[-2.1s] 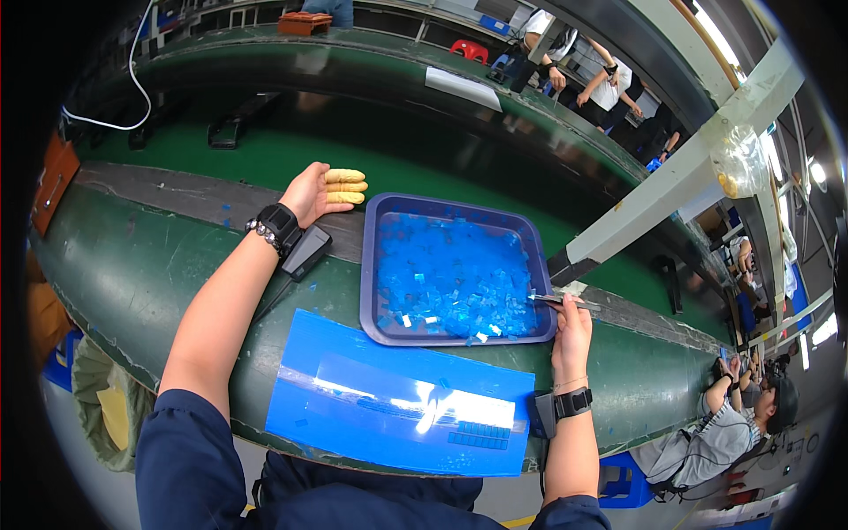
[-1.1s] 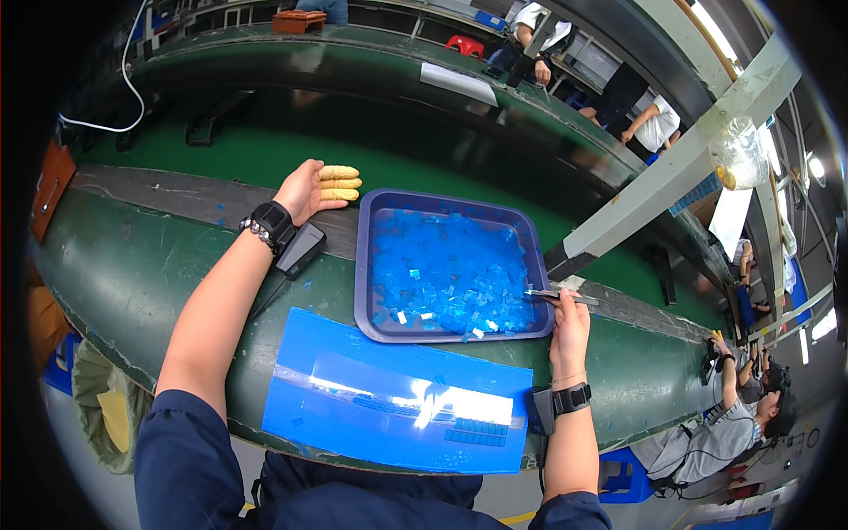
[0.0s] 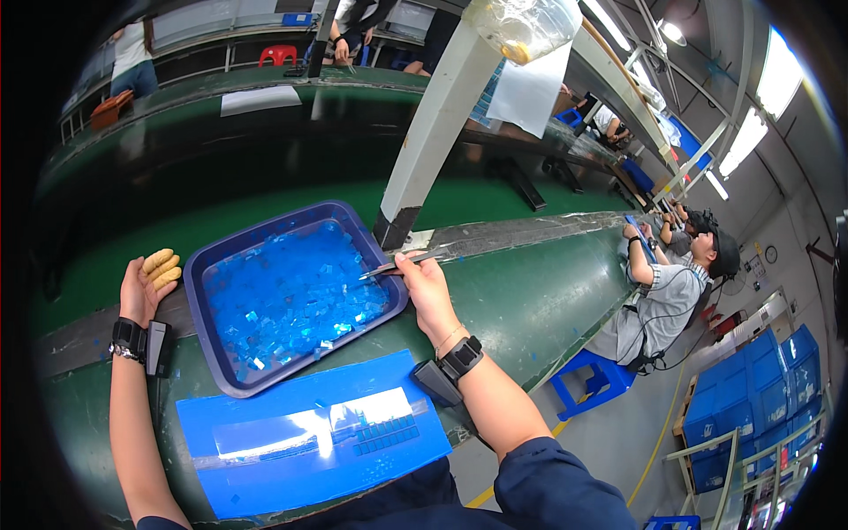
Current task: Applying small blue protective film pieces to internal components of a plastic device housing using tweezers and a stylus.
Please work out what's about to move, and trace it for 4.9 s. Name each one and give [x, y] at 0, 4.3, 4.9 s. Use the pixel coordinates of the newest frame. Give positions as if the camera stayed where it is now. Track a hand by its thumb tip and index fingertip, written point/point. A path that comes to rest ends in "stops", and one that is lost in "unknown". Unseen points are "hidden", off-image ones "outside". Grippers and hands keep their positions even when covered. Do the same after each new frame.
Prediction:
black tweezers: [401, 264] [417, 265] [480, 232]
black plastic device housing: [519, 183] [519, 183] [458, 191]
right hand: [401, 256]/[401, 256] [422, 256]/[420, 258] [457, 218]/[478, 200]

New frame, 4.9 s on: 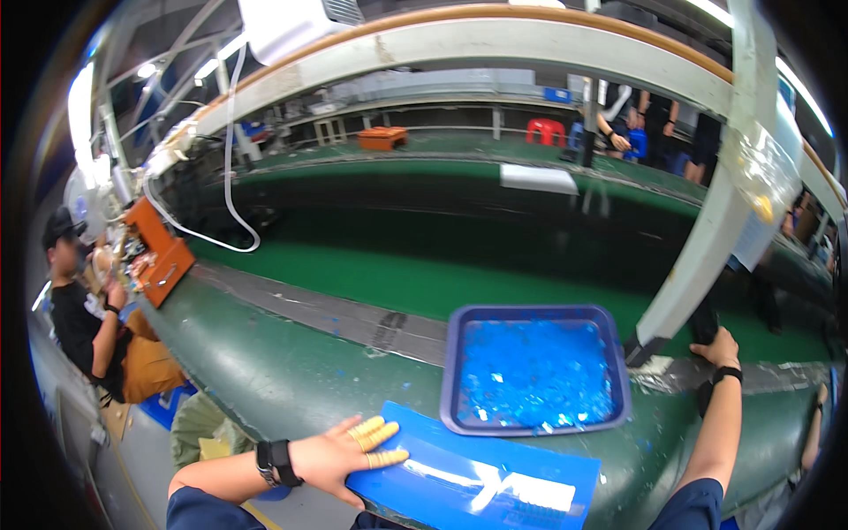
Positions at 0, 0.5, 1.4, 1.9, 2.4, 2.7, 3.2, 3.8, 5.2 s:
black tweezers: [709, 371] [745, 357] [658, 443] [615, 516] [590, 507] [594, 494] [534, 470] stops
black plastic device housing: [704, 322] [720, 351] [411, 424] [470, 443] [474, 451] [472, 453] [473, 452] [458, 448] [455, 453]
small blue film piece: hidden hidden hidden hidden hidden [544, 497] [477, 478] [479, 476] [484, 476]
left hand: [368, 501]/[408, 453] [404, 488]/[419, 445] [406, 445]/[417, 427] [460, 449]/[478, 423] [460, 452]/[474, 424] [460, 451]/[471, 417] [461, 506]/[479, 421] stops
right hand: [696, 349]/[718, 334] [723, 378]/[740, 375] [632, 451]/[642, 455] [601, 512]/[592, 511] [575, 509]/[590, 502] [589, 490]/[606, 483] [540, 463]/[560, 450] [535, 455]/[557, 446] [537, 455]/[556, 446]

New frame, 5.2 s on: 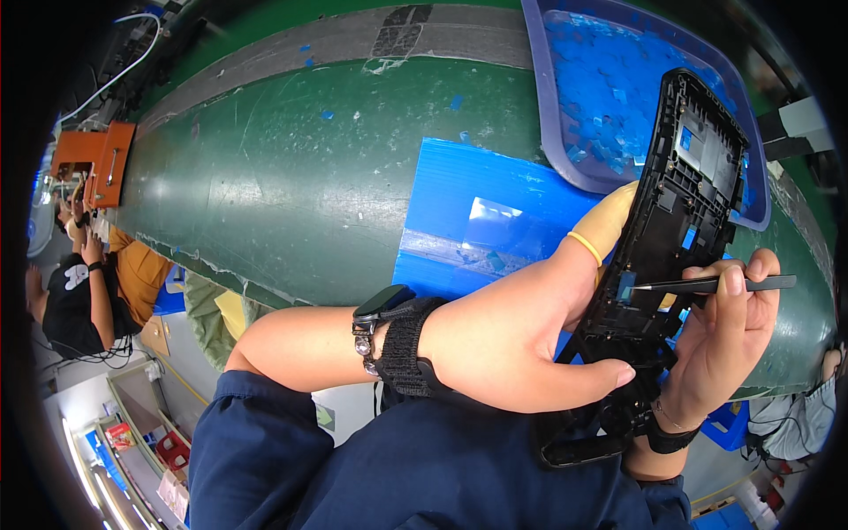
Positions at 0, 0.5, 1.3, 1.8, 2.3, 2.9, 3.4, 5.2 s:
black tweezers: [713, 285] [719, 292] [729, 305] [721, 284] [699, 290] [770, 184] stops
black plastic device housing: [659, 265] [657, 264] [649, 277] [575, 350] [557, 367] [559, 373] [581, 287] outside
small blue film piece: [625, 285] [620, 282] [609, 276] [595, 300] [595, 320] [718, 188] hidden hidden
left hand: [621, 372]/[638, 186] [620, 374]/[638, 188] [612, 302]/[648, 190] [598, 342]/[639, 271] [559, 381]/[633, 304] [557, 390]/[646, 307] [603, 256]/[624, 215] [723, 198]/[720, 193]

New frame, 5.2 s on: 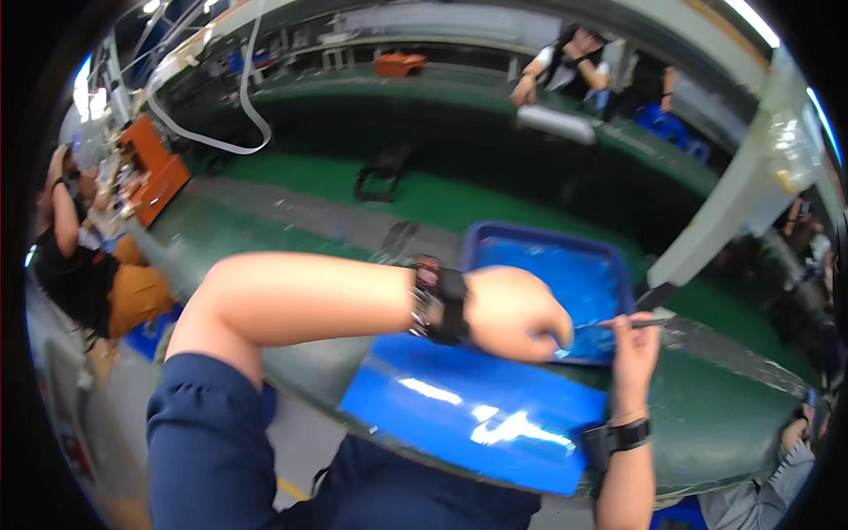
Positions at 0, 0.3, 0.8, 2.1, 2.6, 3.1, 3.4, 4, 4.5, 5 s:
black tweezers: [628, 323] [649, 324] [641, 323] [642, 324] [646, 320] [644, 319] [650, 312] [659, 370] [576, 435] [539, 396]
black plastic device housing: hidden [647, 226] [647, 226] [647, 226] [647, 226] [604, 199] [532, 128] [471, 375] [474, 390] [491, 395]
small blue film piece: hidden hidden hidden hidden hidden hidden hidden hidden [523, 439] [483, 407]
left hand: [545, 339]/[550, 338] [442, 179]/[461, 186] [441, 195]/[461, 197] [441, 176]/[465, 186] [579, 175]/[614, 173] [585, 183]/[597, 179] [510, 100]/[508, 91] [461, 371]/[480, 353] [464, 386]/[481, 339] [457, 427]/[477, 330]
right hand: [619, 318]/[629, 318] [646, 319]/[654, 321] [650, 317]/[648, 319] [654, 319]/[648, 324] [651, 312]/[653, 316] [647, 311]/[649, 317] [652, 306]/[657, 311] [660, 362]/[662, 361] [577, 430]/[591, 423] [550, 386]/[564, 373]

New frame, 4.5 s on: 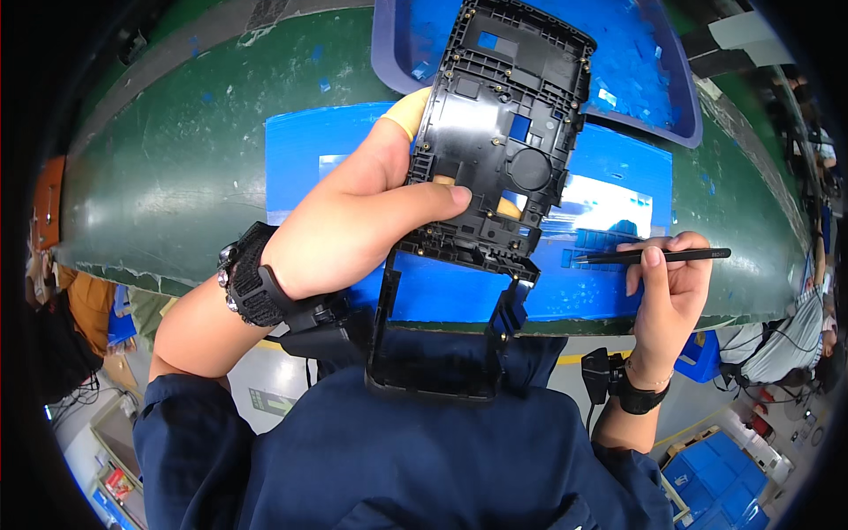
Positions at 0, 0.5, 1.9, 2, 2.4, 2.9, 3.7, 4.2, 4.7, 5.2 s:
black tweezers: [652, 256] [629, 206] [597, 190] [621, 185] [641, 199] [556, 195] [697, 90] [694, 104] [695, 97] [704, 118]
black plastic device housing: [484, 192] [510, 196] [494, 180] [483, 193] [414, 294] [409, 326] [421, 344] hidden hidden hidden
small blue film piece: [571, 258] [514, 228] [470, 204] [461, 198] [448, 205] [434, 244] [628, 91] hidden hidden hidden
left hand: [468, 194]/[475, 91] [479, 300]/[469, 71] [470, 227]/[463, 92] [470, 215]/[466, 82] [452, 256]/[506, 160] [408, 336]/[503, 247] [372, 381]/[503, 217] outside outside unknown
right hand: [654, 248]/[671, 239] [658, 190]/[674, 163] [602, 163]/[642, 146] [651, 174]/[681, 156] [697, 193]/[712, 156] [568, 176]/[603, 151] [691, 82]/[706, 77] [689, 99]/[703, 92] [692, 91]/[704, 89] [699, 107]/[708, 101]

